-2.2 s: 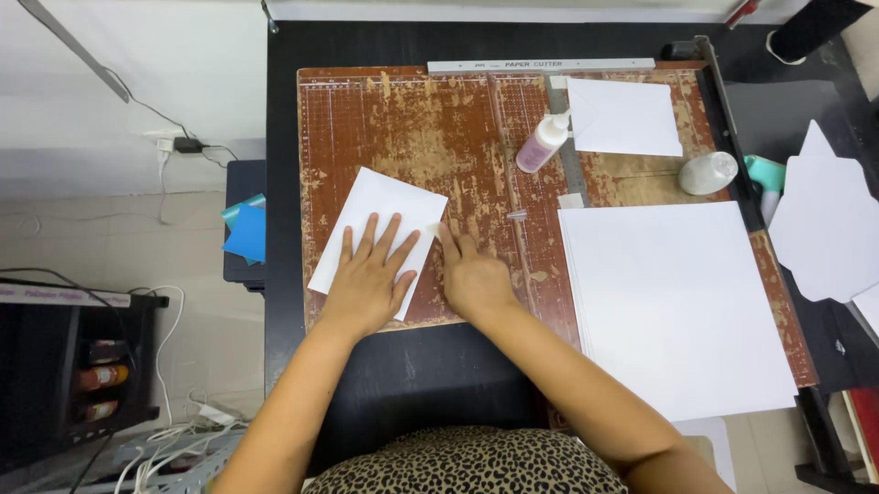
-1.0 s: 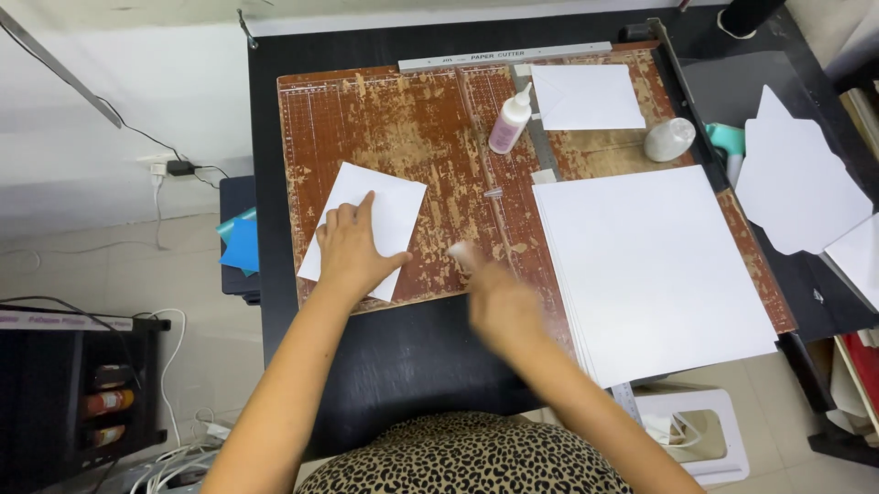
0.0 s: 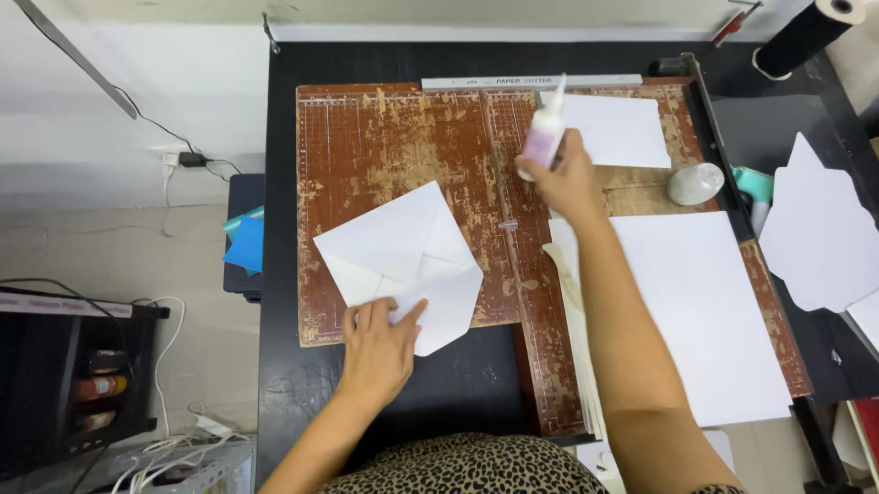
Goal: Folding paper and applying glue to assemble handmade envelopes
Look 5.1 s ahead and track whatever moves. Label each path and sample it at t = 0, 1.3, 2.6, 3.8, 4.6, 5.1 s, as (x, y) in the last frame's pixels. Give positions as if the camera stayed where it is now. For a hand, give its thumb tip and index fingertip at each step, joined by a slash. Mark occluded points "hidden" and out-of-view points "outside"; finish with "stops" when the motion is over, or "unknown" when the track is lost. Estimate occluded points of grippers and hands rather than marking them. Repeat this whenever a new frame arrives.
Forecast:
glue bottle with pink label: (544, 134) (510, 181) (505, 184) (506, 186) (513, 196) (513, 200)
left hand: (416, 330)/(421, 308) (461, 287)/(460, 247) stops
right hand: (517, 161)/(547, 142) (499, 194)/(513, 158) (493, 196)/(505, 166) (492, 197)/(505, 170) (499, 207)/(512, 179) (500, 211)/(513, 182)

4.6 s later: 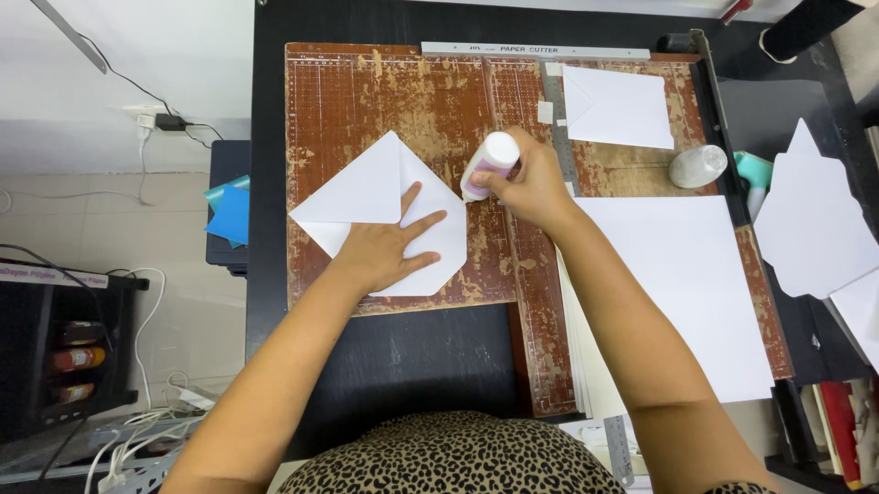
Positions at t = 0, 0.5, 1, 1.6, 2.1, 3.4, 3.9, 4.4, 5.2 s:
glue bottle with pink label: (489, 166) (489, 170) (490, 191) (496, 217) (450, 239) (390, 263) (384, 263) (395, 267) (438, 267)
left hand: (434, 257)/(435, 219) (436, 255)/(435, 219) (434, 251)/(435, 217) (429, 241)/(437, 215) (426, 248)/(439, 207) (401, 222)/(433, 198) (404, 218)/(431, 196) (417, 231)/(433, 201) (427, 252)/(433, 200)
right hand: (475, 177)/(489, 148) (475, 181)/(489, 152) (478, 200)/(491, 172) (483, 230)/(496, 202) (431, 254)/(446, 219) (374, 285)/(389, 249) (368, 288)/(383, 251) (376, 291)/(389, 256) (418, 287)/(433, 254)

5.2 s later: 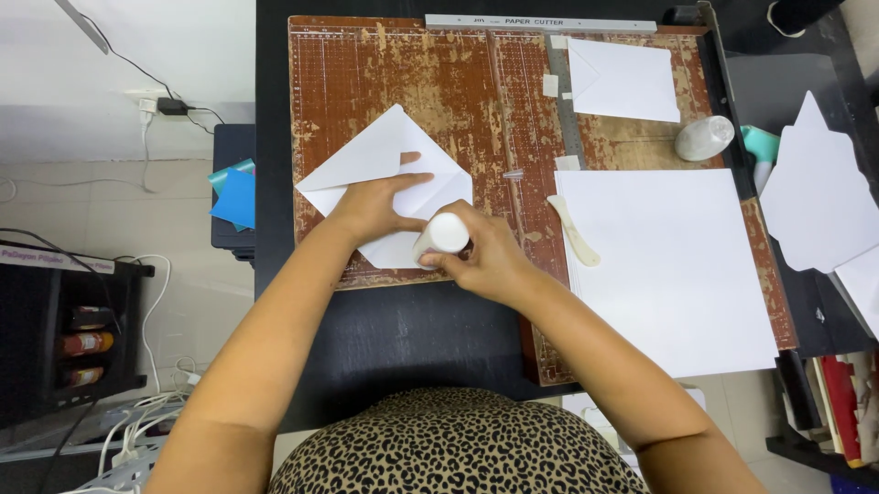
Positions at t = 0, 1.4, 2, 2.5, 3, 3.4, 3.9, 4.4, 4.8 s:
white paper envelope: (389, 188) (392, 183) (384, 180) (382, 172) (373, 170) (376, 175) (376, 181) stops
glue bottle with pink label: (441, 237) (562, 119) (550, 130) stops
cream bone folder: (573, 231) (573, 231) (573, 231) (573, 231) (573, 231) (573, 231) (570, 222) (408, 176) (452, 148)
left hand: (428, 226)/(433, 173) (482, 244)/(427, 170) (408, 198)/(406, 146) (416, 212)/(415, 162) (409, 208)/(403, 190) (404, 213)/(400, 182) (420, 213)/(399, 200) (407, 216)/(391, 166) (404, 217)/(389, 169)
right hand: (421, 258)/(436, 224) (549, 132)/(575, 103) (509, 178)/(516, 170) (407, 238)/(420, 177) (403, 211)/(433, 159) (409, 201)/(444, 158) (570, 239)/(582, 215) (416, 210)/(411, 177) (455, 179)/(455, 150)

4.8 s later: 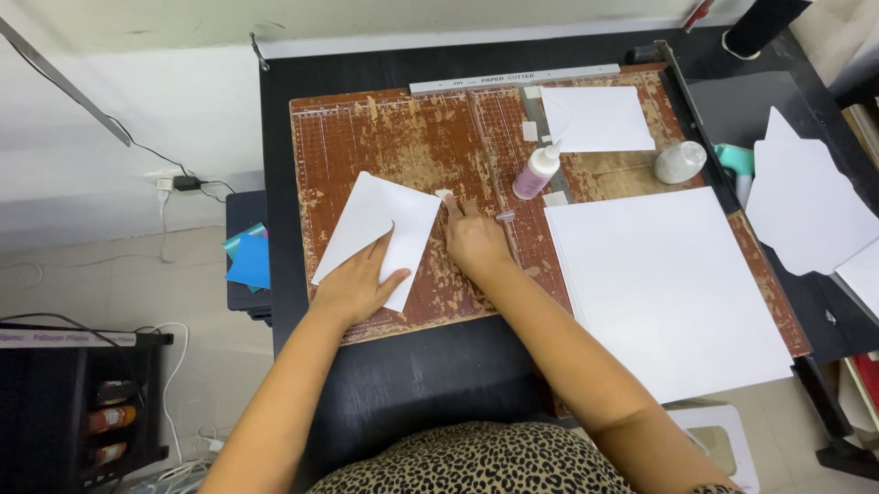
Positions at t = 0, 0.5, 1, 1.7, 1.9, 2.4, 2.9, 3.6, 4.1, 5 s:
cream bone folder: (446, 198) (435, 215) (387, 245) (401, 314) (402, 316) (406, 314) (397, 224) (424, 195) (410, 261) hidden
left hand: (408, 267)/(390, 224) (410, 266)/(393, 227) (352, 235)/(371, 216) (379, 256)/(395, 234) (383, 254)/(399, 233) (374, 255)/(399, 237) (393, 260)/(383, 226) (393, 262)/(375, 231) (385, 258)/(388, 226) (365, 246)/(387, 241)
right hand: (453, 224)/(449, 198) (440, 245)/(438, 214) (398, 267)/(390, 242) (417, 340)/(403, 311) (420, 335)/(408, 316) (426, 334)/(411, 315) (420, 243)/(402, 228) (443, 215)/(427, 201) (428, 295)/(415, 266) (388, 286)/(375, 274)

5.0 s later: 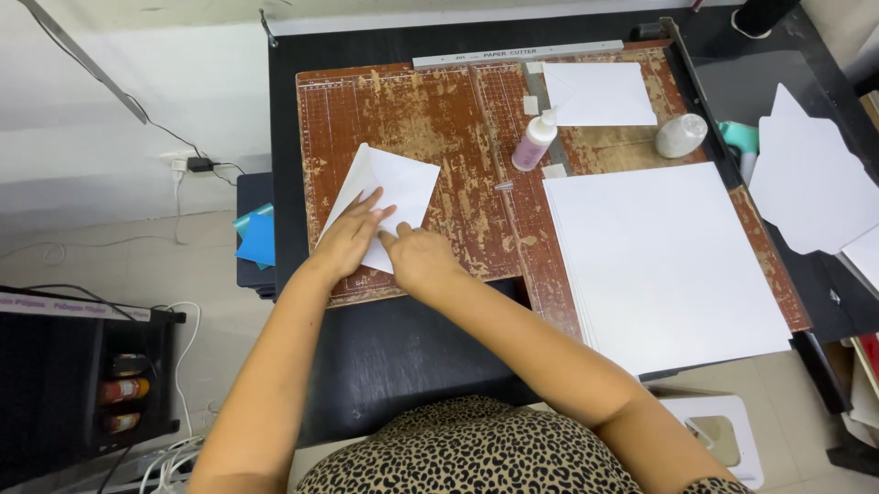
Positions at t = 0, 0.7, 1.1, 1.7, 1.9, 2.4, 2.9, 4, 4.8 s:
white paper envelope: (382, 206) (372, 210) (369, 212) (367, 220) (355, 225) (415, 228) outside outside outside
white paper envelope: (597, 93) (597, 93) (597, 93) (597, 93) (597, 93) (597, 93) (597, 93) (615, 84) (624, 89)
cream bone folder: hidden (469, 234) (514, 231) stops
left hand: (375, 212)/(397, 208) (402, 272)/(414, 256) (384, 231)/(345, 196) (372, 262)/(318, 229) (325, 255)/(291, 249) (353, 228)/(336, 223) (667, 195)/(656, 183) (624, 93)/(556, 64) (616, 91)/(551, 72)
right hand: (397, 251)/(385, 240) (484, 251)/(476, 237) (359, 235)/(359, 201) (341, 176)/(357, 132) (358, 190)/(384, 146) (523, 245)/(525, 206) outside outside outside

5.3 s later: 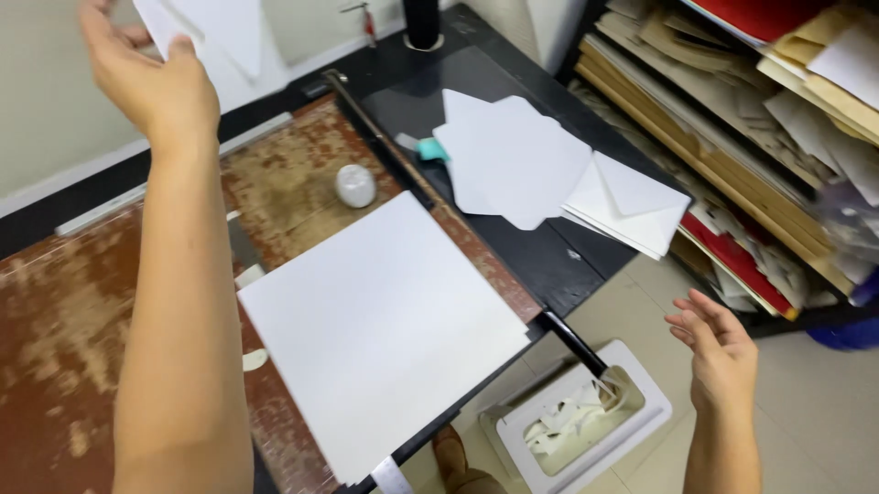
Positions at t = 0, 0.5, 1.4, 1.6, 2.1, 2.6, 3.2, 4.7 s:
white paper envelope: (220, 41) (15, 406) (5, 450) (24, 441) (6, 443) stops
glue bottle with pink label: (186, 271) (186, 271) (186, 271) (186, 271) (190, 268) (127, 281) (63, 326) (48, 341)
left hand: (167, 56)/(102, 2) outside outside outside (71, 473)/(76, 416) (78, 457)/(88, 404) (84, 445)/(87, 396) (85, 445)/(87, 396)
right hand: (686, 314)/(692, 294) (406, 356)/(404, 328) (129, 422)/(58, 413) (157, 420)/(113, 414) (188, 302)/(212, 257) (130, 296)/(131, 262) (65, 336)/(62, 305) (45, 353)/(40, 321)

